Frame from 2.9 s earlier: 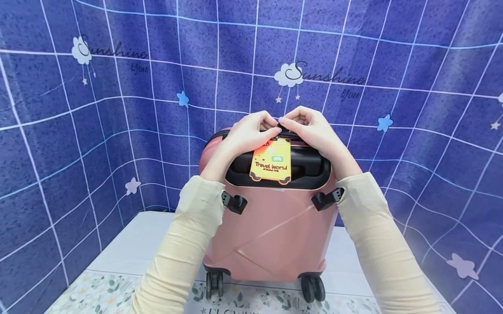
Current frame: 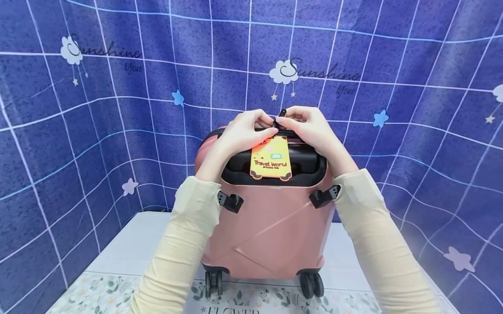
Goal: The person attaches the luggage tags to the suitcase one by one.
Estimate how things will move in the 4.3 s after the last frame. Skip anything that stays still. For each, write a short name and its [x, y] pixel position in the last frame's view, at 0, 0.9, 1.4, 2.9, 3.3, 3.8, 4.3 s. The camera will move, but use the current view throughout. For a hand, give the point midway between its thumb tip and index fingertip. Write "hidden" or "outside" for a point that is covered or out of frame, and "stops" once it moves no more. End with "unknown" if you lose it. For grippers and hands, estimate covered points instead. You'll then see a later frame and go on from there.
left hand: [270, 128] [249, 137] [256, 171] [256, 172] [254, 172] stops

